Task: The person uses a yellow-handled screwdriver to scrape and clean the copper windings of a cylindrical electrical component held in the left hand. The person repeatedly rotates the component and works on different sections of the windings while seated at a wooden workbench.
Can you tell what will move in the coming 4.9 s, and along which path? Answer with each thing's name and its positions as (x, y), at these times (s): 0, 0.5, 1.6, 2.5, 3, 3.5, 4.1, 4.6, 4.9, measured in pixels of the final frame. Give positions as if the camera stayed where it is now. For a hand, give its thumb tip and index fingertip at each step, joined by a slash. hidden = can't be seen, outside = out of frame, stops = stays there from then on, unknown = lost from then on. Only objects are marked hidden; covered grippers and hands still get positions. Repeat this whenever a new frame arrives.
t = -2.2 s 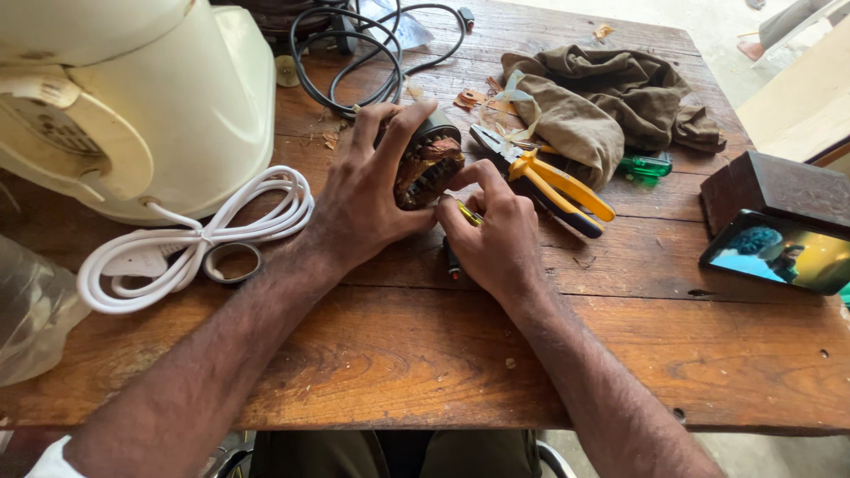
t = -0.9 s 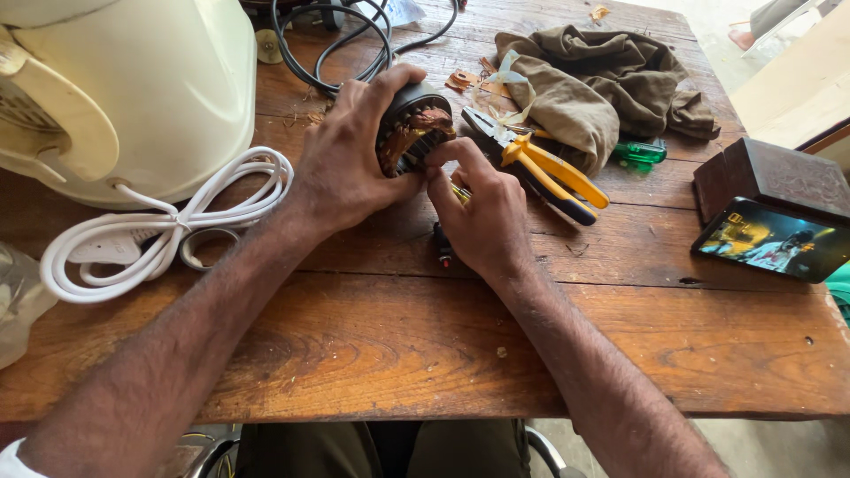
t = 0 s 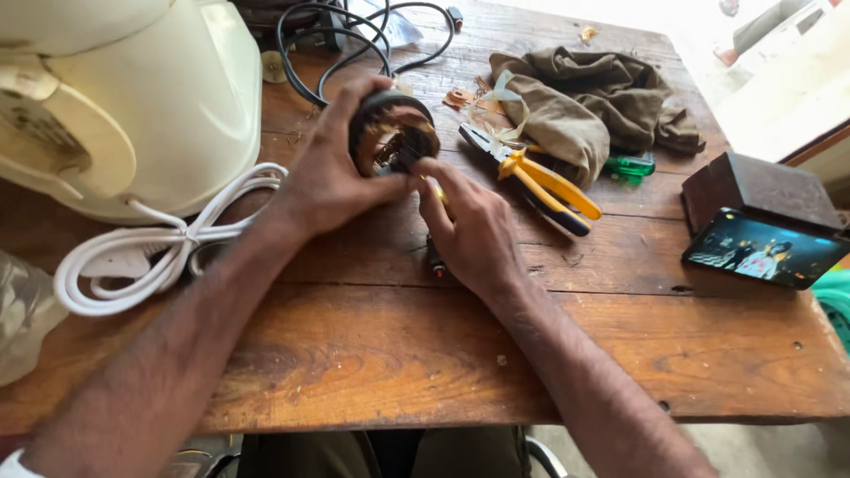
motor stator with copper windings: (394, 134) (400, 147) (417, 154) stops
yellow-handled screwdriver: (442, 199) (485, 186) (507, 171) (502, 169) (501, 171) stops
left hand: (426, 183)/(395, 77) (413, 170)/(398, 94) (417, 179)/(415, 107) stops
right hand: (423, 188)/(421, 166) (469, 173)/(476, 170) (510, 156)/(514, 162) (508, 156)/(512, 164) (506, 158)/(510, 165) (505, 159)/(506, 167) stops

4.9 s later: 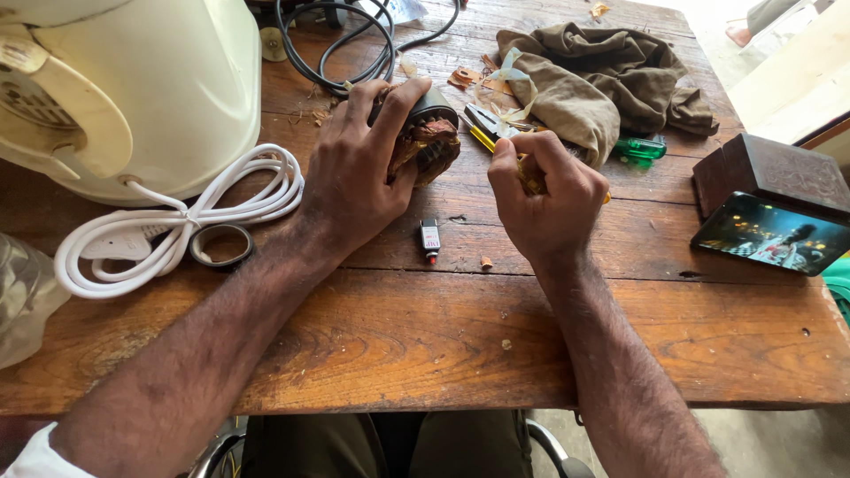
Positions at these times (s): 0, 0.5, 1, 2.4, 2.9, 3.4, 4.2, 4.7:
yellow-handled screwdriver: (502, 153) (494, 155) (465, 177) (463, 184) (463, 184) (464, 185) (463, 185) (613, 224)
left hand: (419, 159)/(421, 83) (418, 156)/(416, 81) (410, 128)/(386, 85) (411, 130)/(382, 83) (412, 131)/(381, 84) (414, 130)/(384, 86) (420, 136)/(387, 86) (402, 121)/(364, 77)
right hand: (508, 141)/(512, 150) (502, 144)/(508, 152) (454, 177)/(466, 173) (443, 193)/(448, 164) (444, 193)/(448, 165) (450, 190)/(452, 180) (456, 189)/(457, 177) (584, 190)/(578, 198)

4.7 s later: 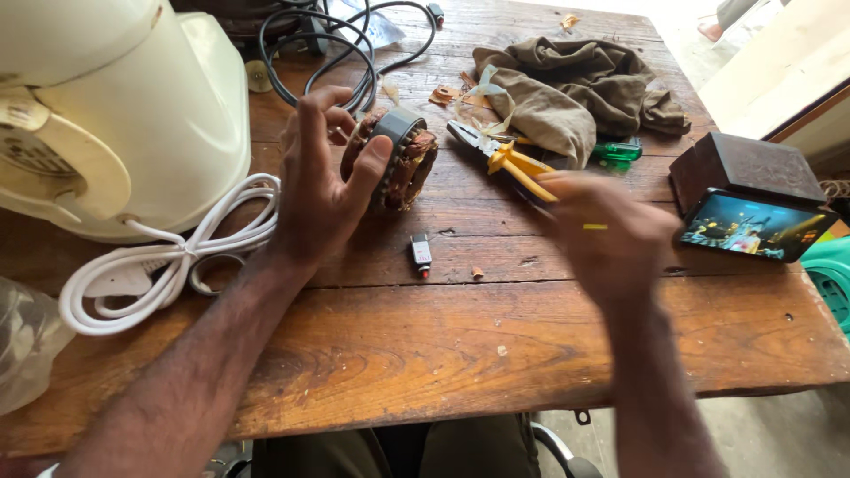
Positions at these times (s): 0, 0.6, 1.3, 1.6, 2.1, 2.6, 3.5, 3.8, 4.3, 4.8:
yellow-handled screwdriver: (595, 227) outside (829, 232) (831, 233) (818, 271) (807, 305) (832, 287) (838, 284) (847, 278) outside
left hand: (386, 143)/(347, 104) (375, 131)/(343, 95) (377, 135)/(345, 99) (379, 136)/(347, 100) (379, 135)/(347, 100) (383, 135)/(351, 100) (383, 133)/(351, 97) (379, 131)/(351, 96) (343, 115)/(336, 95) (333, 113)/(323, 74)
right hand: (564, 197)/(560, 205) (834, 242)/(782, 252) (807, 246)/(767, 251) (811, 249)/(772, 254) outside/(811, 254) (817, 219)/(836, 233) (814, 216)/(830, 226) outside/(819, 259) (848, 226)/(808, 256) (833, 236)/(835, 250)

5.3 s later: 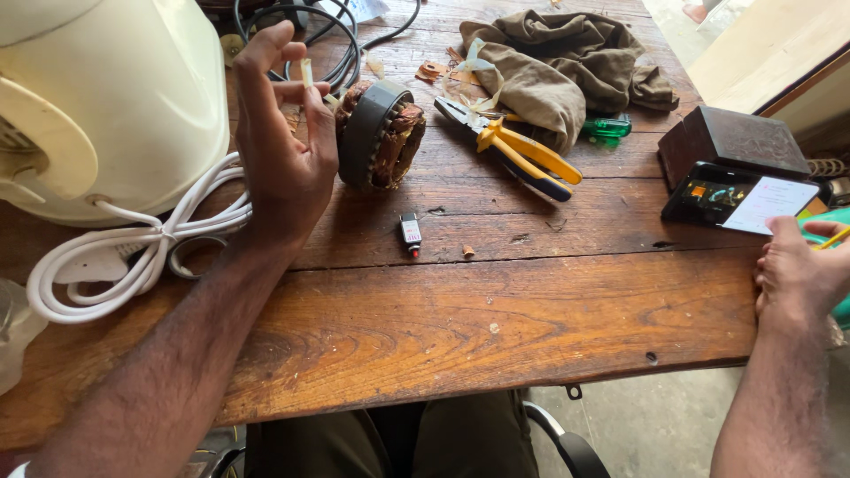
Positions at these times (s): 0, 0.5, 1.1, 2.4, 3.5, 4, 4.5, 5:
yellow-handled screwdriver: (833, 240) (833, 239) (833, 238) hidden (493, 127) (508, 146) (471, 185) (449, 197)
left hand: (310, 92)/(285, 43) (309, 90)/(282, 41) (313, 87)/(291, 48) (347, 88)/(339, 55) (332, 84)/(333, 84) (343, 96)/(349, 90) (405, 162)/(366, 77) (403, 153)/(369, 81)
right hand: (774, 224)/(816, 219) (795, 212)/(805, 224) (792, 213)/(804, 225) (754, 192)/(740, 185) (529, 129)/(512, 76) (471, 124)/(476, 110) (454, 162)/(456, 155) (425, 181)/(437, 175)

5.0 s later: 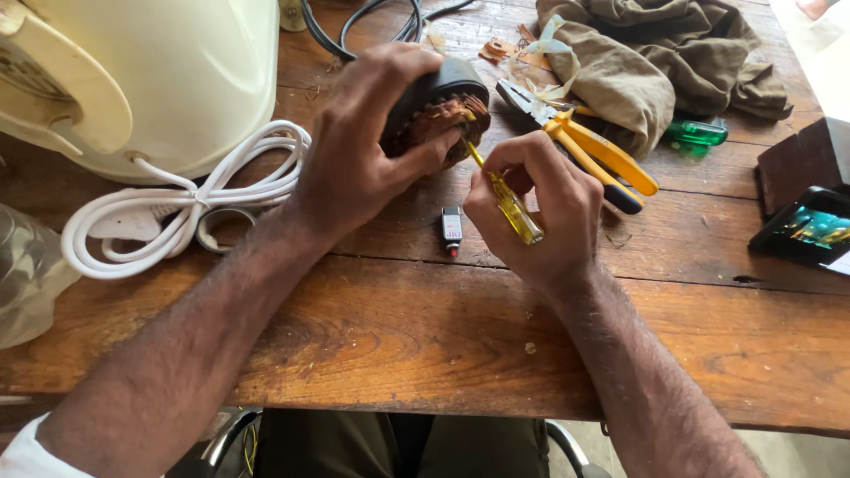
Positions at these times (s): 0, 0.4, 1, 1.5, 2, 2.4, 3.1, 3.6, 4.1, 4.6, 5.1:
yellow-handled screwdriver: (503, 194) (505, 183) (517, 178) (501, 187) (499, 192) (496, 195) (491, 202) (483, 218) (487, 201) stops
left hand: (457, 139)/(431, 54) (457, 178)/(440, 59) (467, 169)/(442, 59) (466, 170)/(448, 55) stops
right hand: (479, 173)/(493, 168) (480, 170)/(487, 158) (493, 165)/(496, 163) (481, 188)/(479, 173) (476, 196)/(474, 183) (475, 202)/(469, 181) (466, 210)/(454, 191) (459, 214)/(453, 196) (466, 195)/(464, 171) (459, 189)/(467, 168) (461, 190)/(471, 170)

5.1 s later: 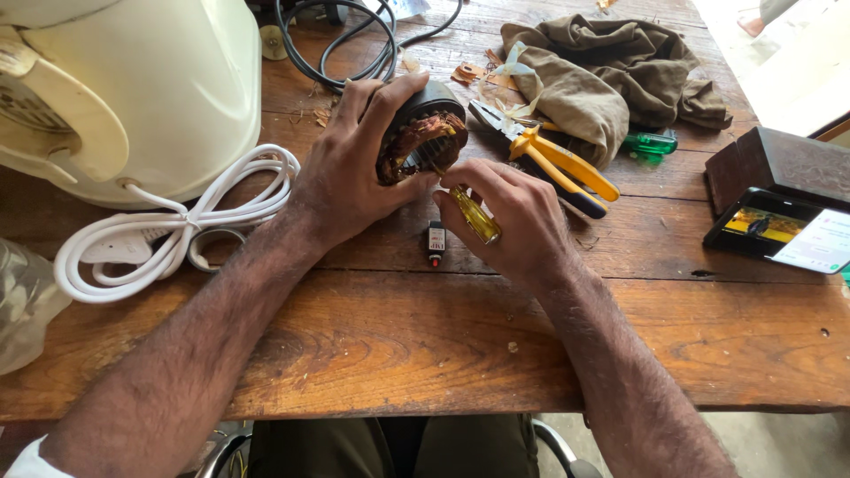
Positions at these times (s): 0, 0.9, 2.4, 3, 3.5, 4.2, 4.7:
yellow-handled screwdriver: (467, 208) (465, 211) (469, 210) (466, 208) (464, 211) (484, 191) (472, 196)
right hand: (440, 204)/(447, 185) (433, 210)/(441, 190) (435, 208)/(444, 193) (438, 207)/(440, 192) (436, 207)/(442, 190) (459, 190)/(464, 171) (448, 197)/(458, 183)

